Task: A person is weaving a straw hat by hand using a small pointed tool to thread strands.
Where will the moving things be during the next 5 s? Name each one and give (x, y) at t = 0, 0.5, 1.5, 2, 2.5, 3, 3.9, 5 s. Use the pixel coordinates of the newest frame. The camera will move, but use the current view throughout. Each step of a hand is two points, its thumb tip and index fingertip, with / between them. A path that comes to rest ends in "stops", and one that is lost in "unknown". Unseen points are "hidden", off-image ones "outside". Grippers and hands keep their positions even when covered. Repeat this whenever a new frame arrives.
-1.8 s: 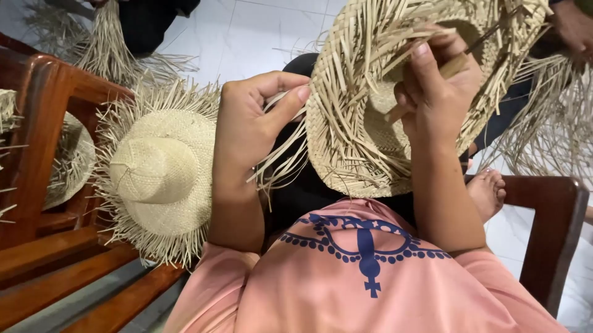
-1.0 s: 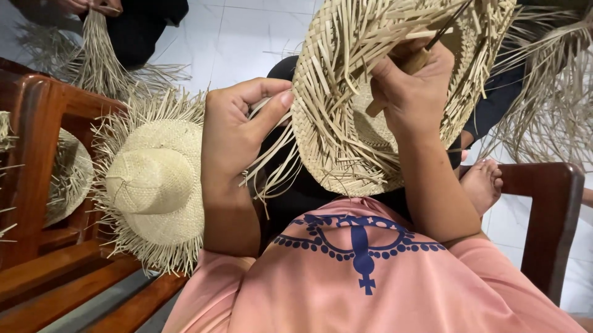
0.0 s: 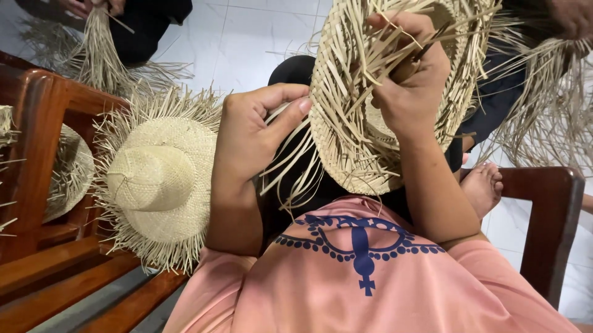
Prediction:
wooden-handled weaving hook: (410, 65) (413, 62) (457, 63) (396, 106) (360, 123) (354, 124) (340, 108) (338, 115)
left hand: (308, 103)/(310, 89) (312, 108)/(316, 93) (310, 100)/(319, 91) (311, 95)/(321, 93) (320, 107)/(324, 105) (320, 109)/(324, 92) (321, 103)/(327, 95) (311, 98)/(320, 94)
right hand: (367, 58)/(381, 26) (353, 66)/(382, 19) (412, 39)/(431, 35) (349, 106)/(354, 104) (365, 144)/(362, 115) (358, 141)/(351, 114) (351, 127)/(345, 113) (345, 125)/(348, 113)

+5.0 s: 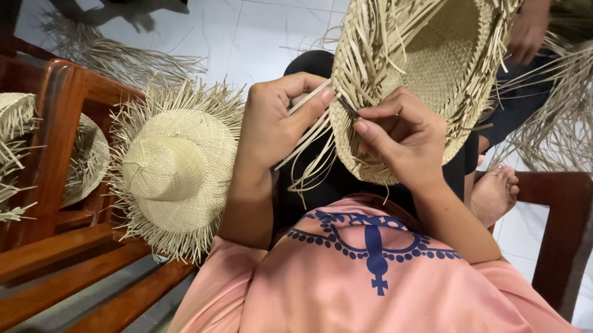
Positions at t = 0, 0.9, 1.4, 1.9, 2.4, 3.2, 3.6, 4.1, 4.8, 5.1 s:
wooden-handled weaving hook: (352, 112) (341, 109) (339, 107) (334, 108) (334, 113) (360, 101) (355, 104) (347, 106) (343, 109) (342, 110)
left hand: (325, 94)/(335, 90) (322, 91)/(324, 83) (304, 86)/(305, 87) (300, 92)/(303, 96) (300, 81)/(300, 84) (259, 54)/(272, 49) (319, 89)/(323, 82) (319, 104)/(328, 108) (319, 90)/(317, 87) (319, 89)/(317, 85)
right hand: (358, 122)/(363, 110) (341, 120)/(350, 103) (336, 114)/(347, 103) (334, 115)/(343, 106) (330, 125)/(342, 117) (358, 112)/(368, 104) (353, 114)/(362, 106) (344, 118)/(354, 110) (342, 123)/(351, 115) (341, 123)/(350, 113)

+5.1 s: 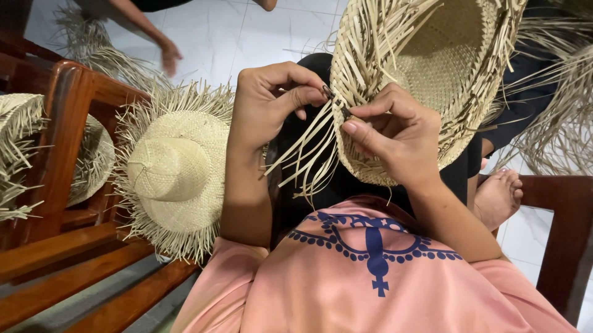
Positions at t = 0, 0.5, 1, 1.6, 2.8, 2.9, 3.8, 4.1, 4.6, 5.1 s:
wooden-handled weaving hook: (347, 112) (345, 112) (346, 113) (343, 119) (360, 127) (366, 129) (382, 154) (379, 152) (422, 136) (381, 122)
left hand: (324, 91)/(322, 87) (321, 95)/(321, 88) (316, 93)/(332, 89) (307, 80)/(306, 80) (329, 87)/(341, 86) (331, 90)/(341, 88) (321, 82)/(329, 73) (326, 90)/(326, 76) (312, 86)/(324, 78) (301, 81)/(313, 74)
right hand: (345, 125)/(355, 115) (344, 126)/(353, 116) (344, 123)/(353, 113) (342, 128)/(353, 111) (373, 134)/(355, 107) (383, 132)/(365, 106) (393, 161)/(381, 138) (372, 162)/(370, 137) (398, 122)/(408, 114) (336, 131)/(342, 119)

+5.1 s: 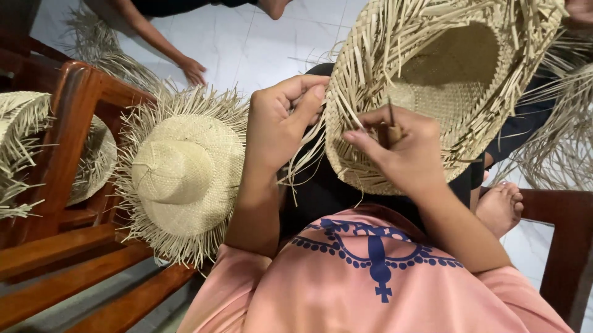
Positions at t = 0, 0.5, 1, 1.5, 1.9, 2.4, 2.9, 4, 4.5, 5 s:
wooden-handled weaving hook: (394, 131) (392, 133) (402, 119) (364, 122) (361, 114) (366, 113) (363, 113) (361, 104) (358, 114) (361, 110)
left hand: (319, 90)/(331, 83) (328, 88)/(333, 82) (331, 105)/(336, 102) (341, 107)/(346, 100) (339, 105)/(346, 97) (342, 103)/(349, 99) (343, 104)/(347, 99) (348, 99)/(353, 91) (336, 92)/(346, 89) (337, 99)/(347, 98)
right hand: (349, 139)/(355, 127) (347, 124)/(355, 128) (363, 111)/(369, 113) (367, 140)/(366, 121) (377, 137)/(366, 121) (380, 132)/(369, 119) (368, 129)/(366, 118) (366, 122)/(366, 105) (359, 127)/(364, 110) (356, 125)/(363, 107)

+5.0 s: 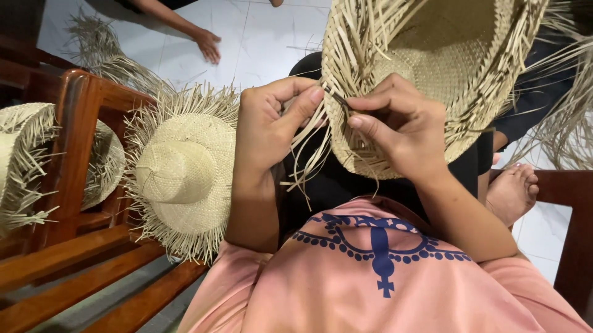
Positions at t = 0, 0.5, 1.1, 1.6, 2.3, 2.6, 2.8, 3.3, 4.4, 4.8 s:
wooden-handled weaving hook: (344, 103) (338, 102) (357, 131) (357, 131) (357, 131) (357, 131) (357, 131) (357, 131) (346, 121) (348, 122)
left hand: (319, 92)/(329, 90) (322, 92)/(328, 101) (319, 93)/(323, 105) (321, 94)/(325, 108) (322, 95)/(326, 105) (326, 98)/(330, 103) (330, 98)/(326, 113) (330, 98)/(317, 124) (319, 100)/(323, 109) (306, 92)/(315, 92)
right hand: (341, 118)/(348, 99) (336, 111)/(340, 98) (397, 47)/(409, 24) (389, 53)/(401, 32) (393, 47)/(397, 38) (399, 44)/(403, 41) (396, 36)/(401, 37) (394, 18)/(406, 35) (351, 133)/(353, 111) (350, 134)/(352, 110)

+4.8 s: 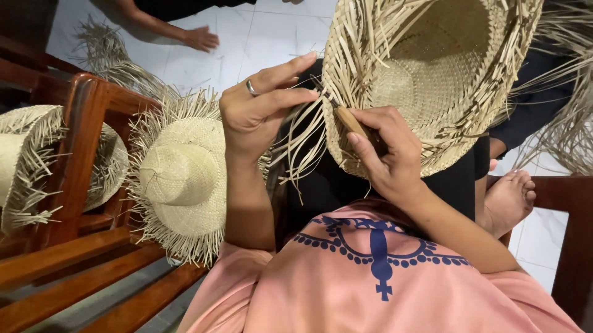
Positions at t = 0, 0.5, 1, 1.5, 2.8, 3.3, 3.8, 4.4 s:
wooden-handled weaving hook: (347, 120) (345, 121) (342, 122) (340, 123) (326, 104) (347, 117) (369, 152) (381, 159)
left hand: (308, 92)/(316, 92) (279, 123)/(283, 135) (301, 84)/(305, 84) (303, 86)/(306, 88) (310, 83)/(308, 74) (320, 74)/(323, 73) (317, 76)/(310, 58) (318, 77)/(323, 71)
right hand: (350, 133)/(352, 110) (347, 134)/(348, 114) (344, 133)/(344, 113) (343, 135)/(343, 115) (335, 119)/(331, 91) (364, 127)/(345, 96) (381, 161)/(366, 136) (394, 168)/(378, 148)

